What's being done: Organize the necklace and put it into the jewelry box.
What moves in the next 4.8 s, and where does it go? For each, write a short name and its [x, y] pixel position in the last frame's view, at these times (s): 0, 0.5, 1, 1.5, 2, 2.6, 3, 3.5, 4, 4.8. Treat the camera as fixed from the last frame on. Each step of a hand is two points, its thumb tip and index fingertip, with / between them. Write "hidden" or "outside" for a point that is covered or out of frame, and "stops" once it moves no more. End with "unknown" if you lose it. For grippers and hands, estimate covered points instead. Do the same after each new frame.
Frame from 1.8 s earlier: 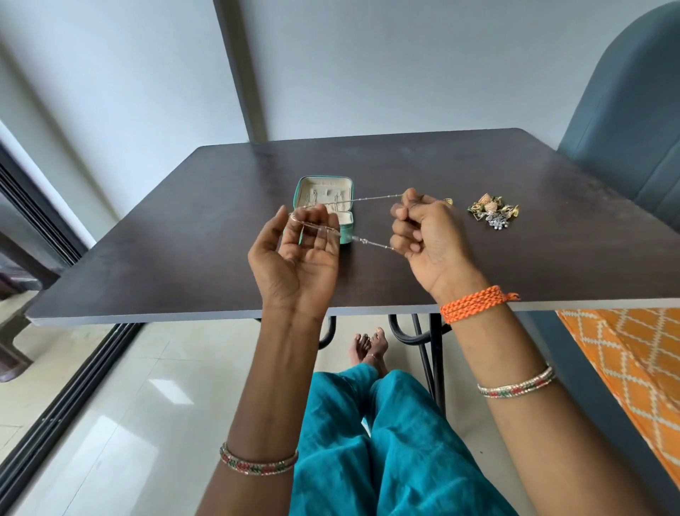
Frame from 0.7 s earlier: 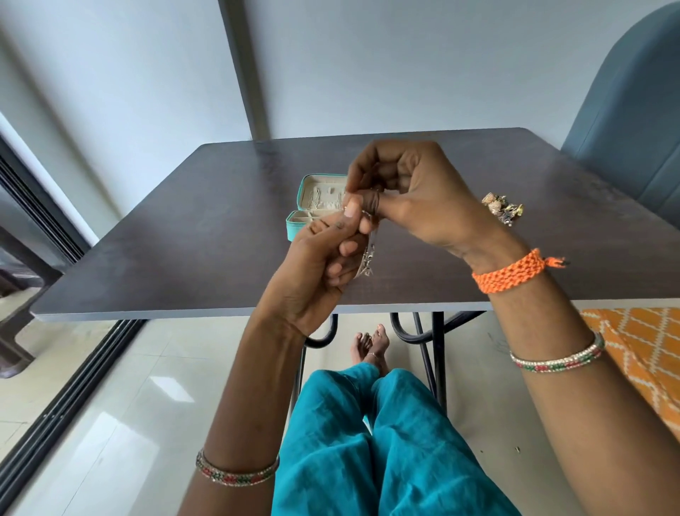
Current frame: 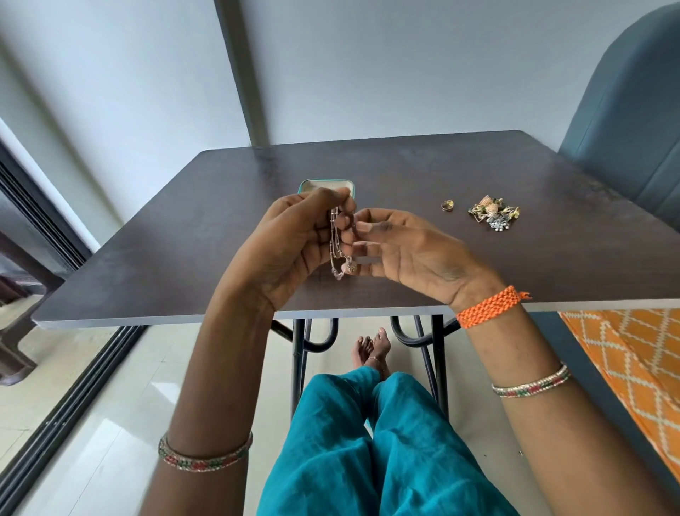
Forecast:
silver pendant necklace: [338, 247] [344, 227] [333, 242] [343, 230] [328, 241] [330, 237] [334, 232] [329, 224] [351, 217] [335, 158]
left hand: [347, 193]/[358, 211] [347, 186]/[354, 221] [321, 195]/[326, 216] [335, 204]/[328, 164] [315, 210]/[278, 139] [341, 150]/[304, 121] [352, 125]/[317, 94] [344, 129]/[313, 103] [357, 206]/[352, 198] [282, 164]/[287, 156]
right hand: [352, 228]/[340, 227] [343, 225]/[341, 234] [332, 239]/[327, 244] [350, 218]/[343, 219] [331, 245]/[336, 230] [325, 252]/[318, 244] [334, 202]/[325, 205] [331, 203]/[319, 191] [348, 173]/[342, 154] [329, 132]/[323, 121]

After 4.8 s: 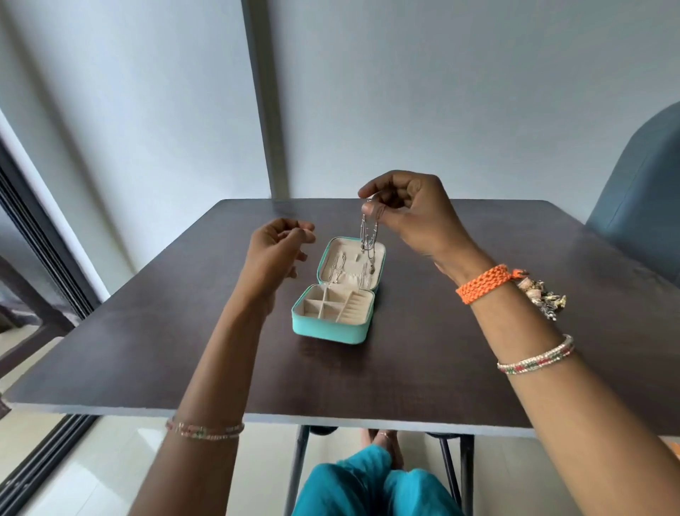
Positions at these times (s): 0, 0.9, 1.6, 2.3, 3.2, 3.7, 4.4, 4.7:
silver pendant necklace: [369, 236] [348, 253] [353, 252] [345, 259] [354, 258] stops
left hand: [309, 235]/[315, 228] [336, 234]/[343, 245] [339, 232]/[351, 236] [338, 233]/[351, 237] [340, 241]/[347, 239] [355, 247]/[354, 239] [352, 241]/[351, 236] [349, 240]/[351, 237]
right hand: [364, 209]/[360, 198] [344, 231]/[342, 227] [348, 232]/[343, 223] [343, 237]/[341, 229] [355, 236]/[360, 228] [365, 240]/[362, 235] [358, 238]/[358, 237] [359, 237]/[360, 236]

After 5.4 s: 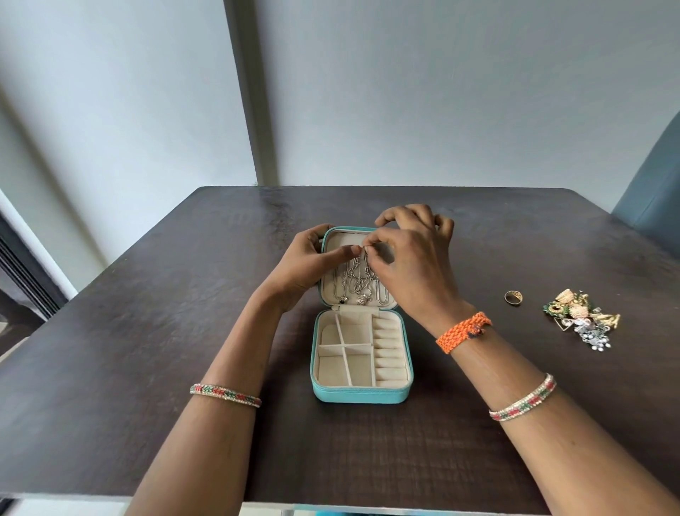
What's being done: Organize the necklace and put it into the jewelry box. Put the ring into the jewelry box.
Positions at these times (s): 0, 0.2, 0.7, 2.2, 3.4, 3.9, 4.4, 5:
silver pendant necklace: [363, 277] [363, 277] [364, 279] [363, 289] [350, 282] [359, 287] stops
left hand: [360, 250]/[355, 241] [358, 253]/[356, 242] [358, 261]/[358, 241] [334, 242]/[338, 251] [323, 237]/[326, 240] [324, 243]/[329, 244] [320, 225]/[332, 221] [485, 283]/[506, 283]
right hand: [368, 247]/[369, 247] [368, 247]/[369, 248] [386, 246]/[367, 250] [378, 281]/[349, 286] [373, 285]/[351, 294] [402, 264]/[386, 238] [475, 261]/[453, 256] [517, 288]/[517, 297]

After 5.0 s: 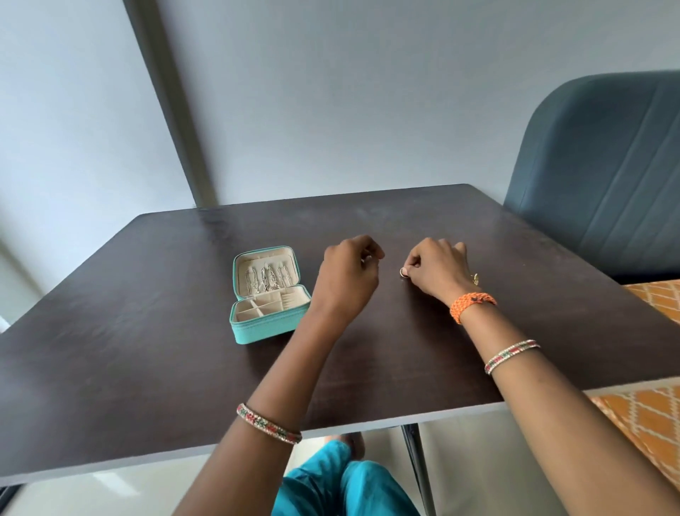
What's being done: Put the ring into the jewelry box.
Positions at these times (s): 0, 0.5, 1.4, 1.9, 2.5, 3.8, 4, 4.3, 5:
wide gold ring: [405, 273] [350, 262] [288, 274] [290, 293] [296, 301] hidden hidden hidden hidden
left hand: [364, 259]/[381, 258] [354, 276]/[357, 272] [246, 307]/[250, 292] [245, 309]/[241, 283] [275, 320]/[262, 312] [271, 329]/[257, 303] stops
right hand: [405, 264]/[407, 271] [359, 258]/[357, 260] [293, 282]/[291, 272] [291, 294]/[293, 282] [300, 298]/[297, 292] [271, 306]/[254, 301] [270, 305]/[257, 311] [277, 300]/[263, 313] [275, 300]/[262, 314]

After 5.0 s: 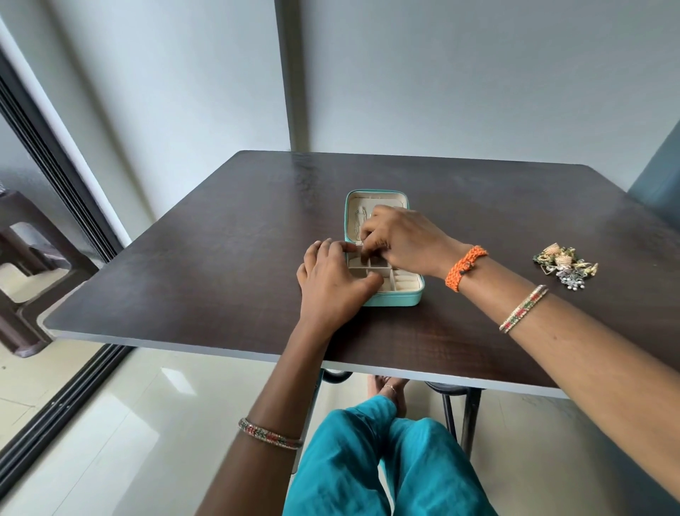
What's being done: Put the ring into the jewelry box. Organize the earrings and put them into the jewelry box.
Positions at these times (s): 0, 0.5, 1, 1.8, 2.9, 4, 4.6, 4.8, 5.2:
gold earring: [590, 268] [590, 268] [590, 269] [590, 271] [479, 279] [421, 257] [411, 255] [406, 257] [404, 257]
left hand: [375, 272]/[353, 246] [346, 260]/[355, 252] [367, 260]/[367, 252] [528, 258]/[536, 257] [466, 269]/[469, 263] [413, 246]/[416, 247] [358, 272]/[363, 231] [360, 275]/[364, 233] [361, 280]/[372, 239]
right hand: [375, 249]/[361, 260] [421, 240]/[386, 249] [507, 254]/[484, 259] [593, 271]/[589, 270] [473, 252]/[461, 273] [420, 255]/[418, 252] [418, 261]/[414, 258] [414, 265]/[410, 261] [411, 265]/[407, 263]

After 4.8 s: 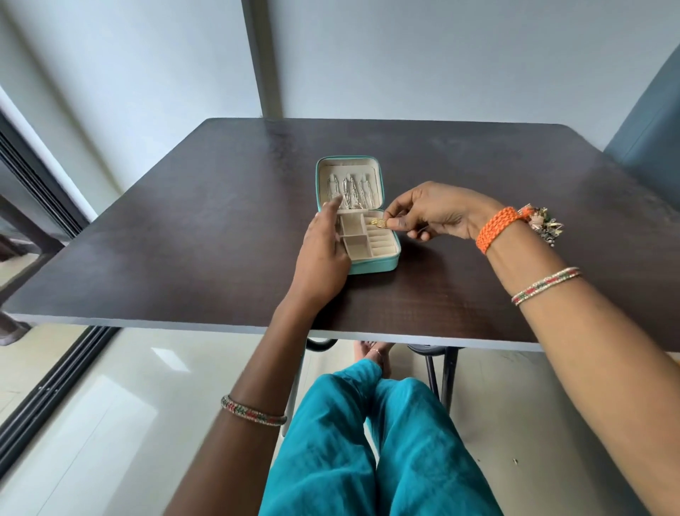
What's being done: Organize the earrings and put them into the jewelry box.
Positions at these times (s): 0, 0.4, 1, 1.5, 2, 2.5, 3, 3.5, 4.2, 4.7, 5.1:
small gold hoop: hidden hidden hidden hidden hidden hidden hidden [555, 227] [554, 231] [553, 192] [437, 222]
left hand: [335, 243]/[337, 200] [336, 248]/[347, 207] [334, 248]/[350, 208] [335, 247]/[354, 210] [335, 245]/[353, 209] [333, 244]/[352, 212] [339, 248]/[357, 237] [329, 248]/[357, 242] stops
right hand: [389, 231]/[384, 227] [386, 231]/[381, 229] [390, 234]/[383, 232] [387, 235]/[384, 234] [383, 236]/[380, 230] [372, 233]/[389, 226] [546, 185]/[539, 193] [563, 222]/[557, 226] [558, 232]/[555, 231] [540, 196]/[544, 190] [443, 233]/[419, 215]

